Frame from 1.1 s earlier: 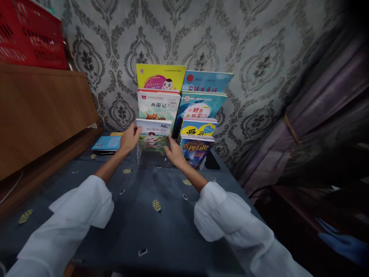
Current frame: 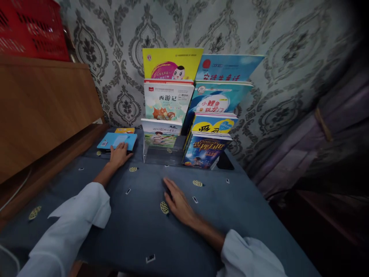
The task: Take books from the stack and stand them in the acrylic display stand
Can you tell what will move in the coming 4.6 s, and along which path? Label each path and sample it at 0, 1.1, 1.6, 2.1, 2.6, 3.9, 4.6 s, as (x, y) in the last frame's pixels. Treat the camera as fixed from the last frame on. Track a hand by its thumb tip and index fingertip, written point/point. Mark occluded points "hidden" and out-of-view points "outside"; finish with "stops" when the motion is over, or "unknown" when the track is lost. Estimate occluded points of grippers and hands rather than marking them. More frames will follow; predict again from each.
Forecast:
blue-backed book with girl in hat cover: (118, 142) (115, 171) (119, 176) (142, 187) (168, 193) (167, 196) (169, 196)
left hand: (131, 152)/(128, 144) (110, 172)/(110, 165) (109, 172)/(106, 164) (132, 184)/(127, 175) (152, 187)/(150, 180) (152, 182)/(154, 174) (152, 182)/(155, 174)
right hand: (165, 193)/(162, 177) (164, 195)/(158, 182) (165, 194)/(159, 182) (165, 196)/(157, 185) (162, 200)/(157, 190) (157, 193)/(160, 176) (177, 193)/(178, 179)

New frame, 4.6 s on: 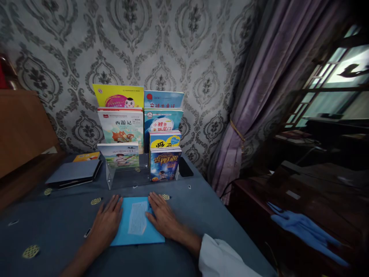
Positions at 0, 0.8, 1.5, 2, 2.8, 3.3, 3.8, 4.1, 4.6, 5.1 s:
left hand: (119, 210)/(123, 199) (137, 215)/(137, 201) (120, 215)/(124, 203) (118, 214)/(121, 209) (122, 208)/(125, 196) (120, 227)/(127, 210) outside/(130, 253) (125, 237)/(130, 218) (144, 206)/(145, 194) (150, 204)/(154, 196)
right hand: (145, 213)/(146, 197) (145, 212)/(144, 198) (155, 240)/(154, 230) (109, 210)/(109, 200) (144, 195)/(139, 188) (141, 202)/(139, 191) (142, 202)/(139, 191) (144, 200)/(141, 191) (152, 191)/(148, 185) (155, 188)/(149, 183)

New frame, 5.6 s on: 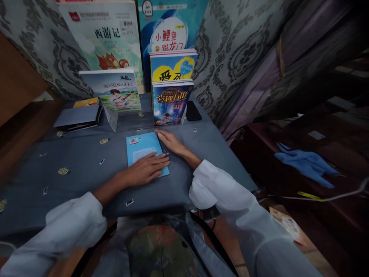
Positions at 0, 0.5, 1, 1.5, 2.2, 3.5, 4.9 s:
blue-backed book with girl in hat cover: (146, 155) (147, 157) (147, 157) (150, 180) (149, 139) (147, 152) (146, 152)
left hand: (162, 172)/(171, 164) (141, 147)/(145, 137) (137, 144)/(139, 136) (142, 166)/(145, 154) (130, 150)/(136, 139) (131, 148)/(125, 132) (163, 153)/(161, 136)
right hand: (156, 133)/(151, 131) (151, 144)/(148, 135) (134, 194)/(128, 173) (167, 210)/(154, 197) (158, 143)/(158, 136) (149, 140)/(141, 133) (156, 124)/(150, 124)

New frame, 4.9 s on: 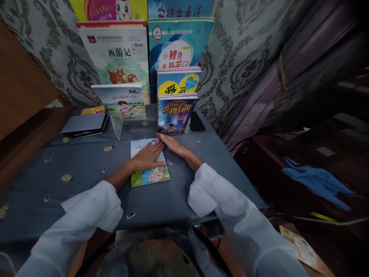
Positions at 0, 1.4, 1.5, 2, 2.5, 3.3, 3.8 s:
blue-backed book with girl in hat cover: (149, 162) (133, 165) (133, 165) (132, 165) (133, 166) (132, 161) (131, 162)
left hand: (166, 163)/(164, 146) (152, 168)/(146, 152) (153, 169)/(147, 153) (146, 158)/(143, 162) (147, 161)/(145, 163) (141, 186)/(144, 167) (139, 181)/(145, 172)
right hand: (160, 134)/(154, 133) (137, 211)/(129, 204) (137, 208)/(130, 204) (148, 194)/(139, 193) (151, 170)/(145, 171) (149, 156)/(145, 149) (144, 170)/(142, 157)

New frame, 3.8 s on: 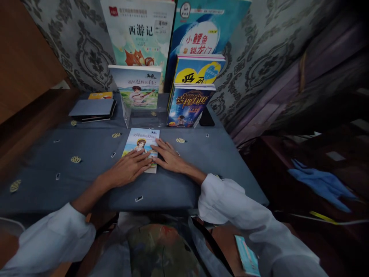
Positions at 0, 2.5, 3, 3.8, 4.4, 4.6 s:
blue-backed book with girl in hat cover: (140, 150) (146, 137) (144, 136) (138, 66) (140, 89) (141, 88)
left hand: (148, 168)/(153, 160) (122, 106)/(135, 112) (135, 133)/(132, 120) (118, 78)/(115, 61) (122, 82)/(120, 77) (121, 82)/(122, 81)
right hand: (152, 158)/(150, 146) (154, 132)/(160, 117) (157, 143)/(160, 128) (162, 80)/(157, 75) (158, 88)/(155, 80) (159, 90)/(155, 85)

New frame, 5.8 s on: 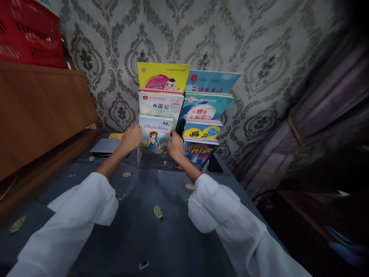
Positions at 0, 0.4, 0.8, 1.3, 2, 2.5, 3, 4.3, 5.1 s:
thin gray notebook: (105, 146) (105, 146) (105, 146) (110, 146) (110, 147) (109, 157) (114, 185) (161, 212) (161, 211)
left hand: (140, 129)/(139, 131) (140, 133)/(138, 132) (130, 134)/(130, 133) (126, 158)/(122, 147) (117, 155)/(120, 152) (112, 167)/(117, 166) (108, 205)/(124, 197) (138, 237)/(157, 235) (158, 242)/(163, 210)
right hand: (171, 137)/(167, 135) (171, 141)/(166, 137) (171, 144)/(167, 137) (166, 180)/(163, 169) (167, 186)/(162, 179) (166, 187)/(160, 181) (165, 188)/(159, 184) (163, 196)/(161, 182) (165, 197)/(163, 184)

